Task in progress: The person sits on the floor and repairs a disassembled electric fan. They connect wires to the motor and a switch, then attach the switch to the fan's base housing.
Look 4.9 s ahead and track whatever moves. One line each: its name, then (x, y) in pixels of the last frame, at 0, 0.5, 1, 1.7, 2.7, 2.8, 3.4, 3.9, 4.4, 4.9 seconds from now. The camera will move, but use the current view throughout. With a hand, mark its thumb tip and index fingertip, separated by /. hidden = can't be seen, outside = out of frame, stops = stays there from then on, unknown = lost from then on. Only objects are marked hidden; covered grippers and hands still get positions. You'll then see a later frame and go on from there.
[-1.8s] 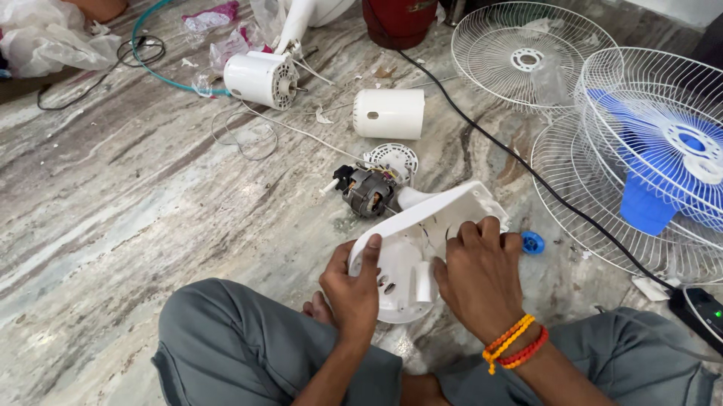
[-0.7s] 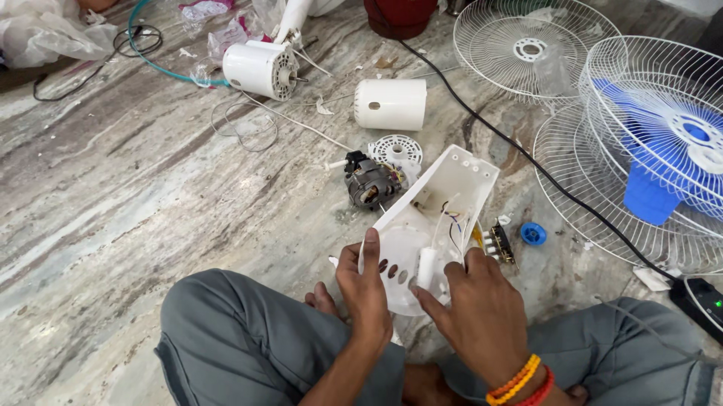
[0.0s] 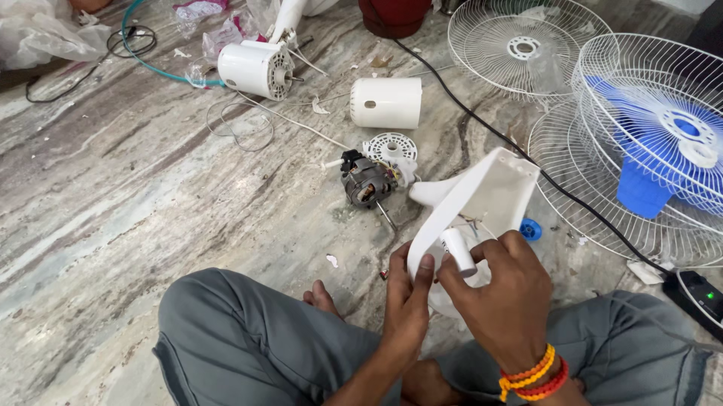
white plastic fan base housing: (469, 220) (427, 215) (444, 223) (438, 222) (407, 218) (390, 222) stops
white cylindrical capacitor: (458, 251) (432, 268) (458, 262) (435, 269) hidden hidden hidden hidden hidden hidden
white cord with thin wire ends: (474, 229) (449, 228) (471, 234) (449, 238) (450, 230) (443, 241) (436, 240) (438, 240) (427, 245) (426, 243)
left hand: (423, 258)/(422, 242) (374, 257)/(393, 244) (411, 283)/(416, 277) (439, 261)/(424, 254) (436, 273)/(426, 251) (433, 268)/(427, 252) (414, 254)/(411, 248) (412, 258)/(413, 230) (406, 252)/(401, 239) (405, 250)/(399, 243)
right hand: (448, 262)/(474, 264) (425, 281)/(451, 270) (450, 281)/(475, 265) (446, 292)/(454, 267) (474, 248)/(460, 248) (469, 250)/(453, 250) (479, 250)/(463, 245) (480, 248)/(464, 243) (463, 253)/(448, 250) (466, 251)/(451, 249)

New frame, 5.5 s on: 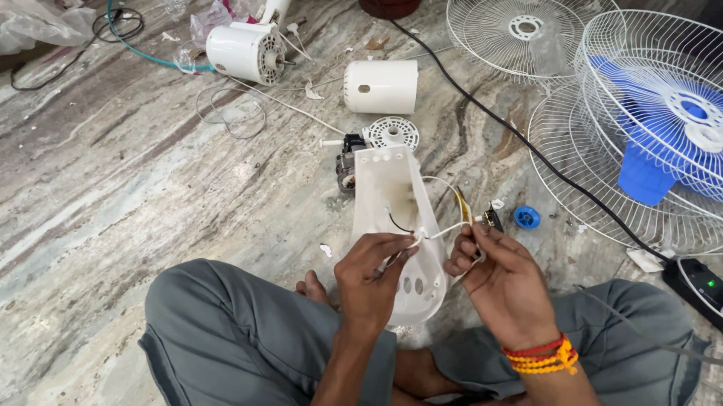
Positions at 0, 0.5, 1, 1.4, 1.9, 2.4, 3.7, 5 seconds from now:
white plastic fan base housing: (398, 226) (380, 223) (397, 233) (388, 233) (397, 247) (402, 267) (419, 285) (419, 286)
black push-button switch: (493, 221) (493, 221) (491, 227) (492, 216) (461, 220) (443, 251) (462, 260) (476, 268)
white cord with thin wire ends: (435, 235) (417, 235) (430, 249) (425, 251) (425, 250) (394, 246) (415, 261) (421, 273)
left hand: (409, 254)/(409, 238) (388, 241)/(377, 237) (396, 249)/(400, 234) (395, 245)/(394, 231) (398, 244)/(398, 229) (399, 241)/(399, 233) (428, 258)/(432, 249) (431, 259)/(424, 253)
right hand: (484, 233)/(468, 234) (454, 246)/(442, 246) (481, 238)/(499, 234) (497, 227)/(502, 219) (475, 235)/(479, 203) (467, 262)/(463, 231) (498, 257)/(490, 230) (510, 258)/(495, 236)

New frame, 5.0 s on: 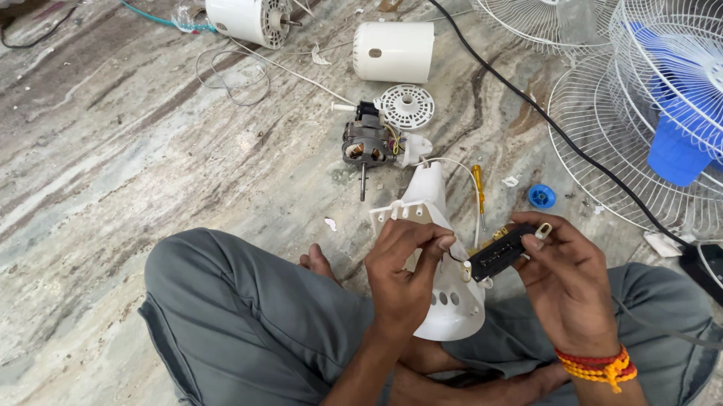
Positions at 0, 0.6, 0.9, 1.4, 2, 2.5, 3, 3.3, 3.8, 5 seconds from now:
white plastic fan base housing: (441, 268) (445, 263) (446, 262) (444, 264) (445, 262) (418, 260) (397, 259) stops
black push-button switch: (502, 251) (533, 248) (524, 251) (516, 252) (516, 254) (500, 260) (483, 264) (454, 263) (372, 229) (330, 213)
white cord with thin wire ends: (455, 255) (482, 272) (482, 271) (479, 275) (471, 283) (435, 295) (390, 295) (390, 295) (390, 295) (384, 279)
left hand: (450, 240)/(444, 234) (471, 254)/(464, 247) (471, 254)/(459, 244) (471, 257)/(458, 242) (452, 257)/(449, 248) (416, 249)/(406, 238) (391, 256)/(384, 242) (364, 233)/(355, 229) (366, 248)/(357, 213) (328, 222)/(321, 207)
right hand: (534, 242)/(518, 218) (566, 237)/(544, 216) (559, 238)/(538, 216) (549, 237)/(529, 219) (550, 239)/(528, 220) (534, 244)/(513, 224) (515, 246)/(497, 227) (482, 246)/(466, 226) (397, 229)/(394, 213) (408, 268)/(405, 258)

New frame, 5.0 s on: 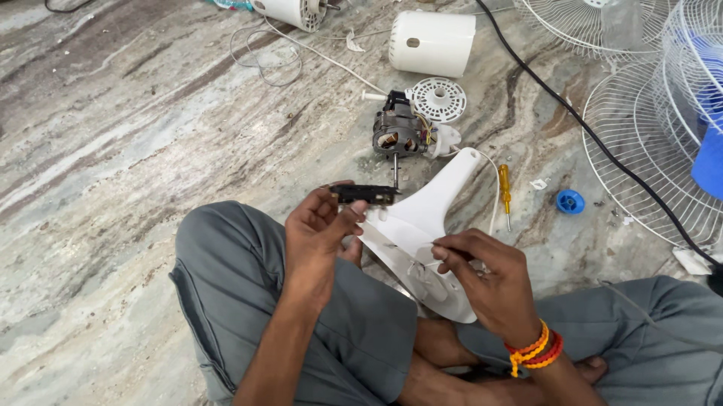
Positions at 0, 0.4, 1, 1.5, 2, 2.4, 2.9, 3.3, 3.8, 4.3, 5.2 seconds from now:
black push-button switch: (364, 195) (397, 224) (409, 233) (389, 235) (382, 232) (387, 236) (389, 232) (395, 233) (375, 240) (382, 225) (382, 216)
white cord with thin wire ends: (432, 257) (447, 246) (451, 227) (447, 222) (444, 228) (446, 224) (448, 224) (456, 223) (455, 230) (451, 229) (452, 220)
left hand: (363, 204)/(355, 188) (392, 214)/(399, 209) (414, 235)/(406, 198) (393, 227)/(399, 208) (427, 231)/(424, 233) (428, 229)/(422, 230) (426, 235)/(434, 212) (427, 237)/(430, 229) (422, 231)/(421, 239) (420, 235)/(422, 239) (432, 207)/(410, 222)
right hand: (438, 256)/(436, 246) (456, 235)/(449, 228) (446, 243)/(441, 234) (444, 240)/(440, 230) (437, 243)/(432, 237) (440, 240)/(433, 232) (445, 238)/(438, 234) (446, 240)/(437, 235) (439, 248)/(437, 239) (436, 246)/(436, 238) (444, 238)/(443, 230)

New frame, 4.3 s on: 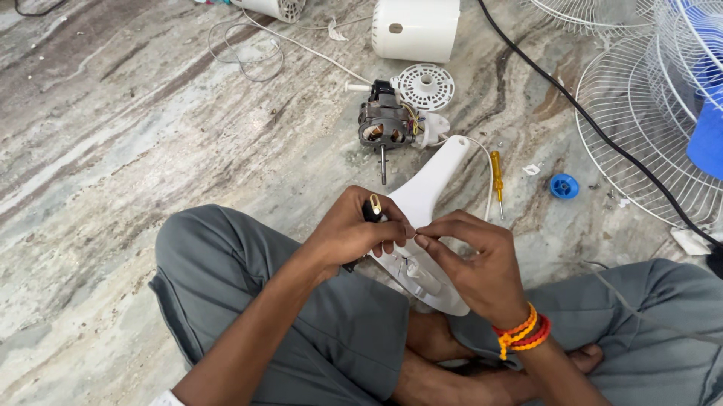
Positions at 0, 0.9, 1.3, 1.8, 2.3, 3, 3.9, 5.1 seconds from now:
black push-button switch: (366, 223) (365, 213) (393, 208) (398, 192) (405, 198) (404, 201) stops
white cord with thin wire ends: (415, 232) (421, 223) (428, 216) (430, 205) (434, 193) (432, 193) (432, 198) (428, 207)
left hand: (405, 231)/(407, 235) (415, 202)/(394, 219) (390, 205)/(391, 177) (395, 197)/(379, 172) (404, 208)/(380, 189) (407, 213)/(384, 191) (405, 219)/(389, 196) (405, 207)/(393, 187)
right hand: (421, 242)/(421, 234) (430, 233)/(429, 225) (436, 227)/(432, 219) (431, 210)/(431, 206) (433, 201)/(436, 192) (432, 200)/(435, 193) (427, 207)/(431, 194) (433, 222)/(430, 210)

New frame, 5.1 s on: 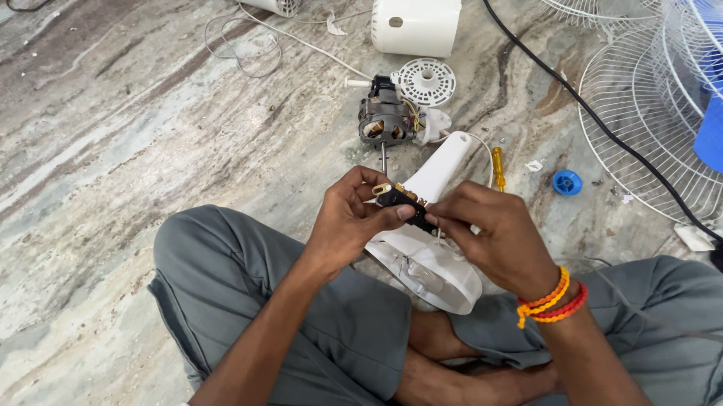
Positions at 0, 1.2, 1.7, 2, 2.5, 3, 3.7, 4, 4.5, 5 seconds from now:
white plastic fan base housing: (425, 242) (425, 242) (425, 242) (425, 242) (425, 242) (401, 231) (409, 229) stops
black push-button switch: (407, 208) (407, 207) (407, 208) (405, 207) (403, 198) (394, 195) (398, 198) (407, 211) (382, 258) (372, 256)
white cord with thin wire ends: (429, 210) (429, 206) (430, 206) (429, 206) (421, 210) (421, 210) (412, 234) (425, 236) (416, 246) (421, 240)
left hand: (406, 209)/(394, 188) (410, 213)/(395, 187) (409, 214)/(395, 189) (408, 214)/(395, 187) (401, 199)/(385, 178) (391, 192)/(378, 178) (400, 205)/(381, 186) (411, 221)/(388, 200) (391, 266)/(379, 250) (376, 263)/(369, 247)
right hand: (435, 224)/(431, 212) (435, 208)/(433, 204) (434, 208)/(430, 205) (434, 208)/(427, 207) (448, 227)/(449, 219) (406, 280)/(395, 257) (423, 237)/(423, 233) (436, 228)/(448, 225) (417, 261)/(416, 253) (430, 255)/(429, 247)

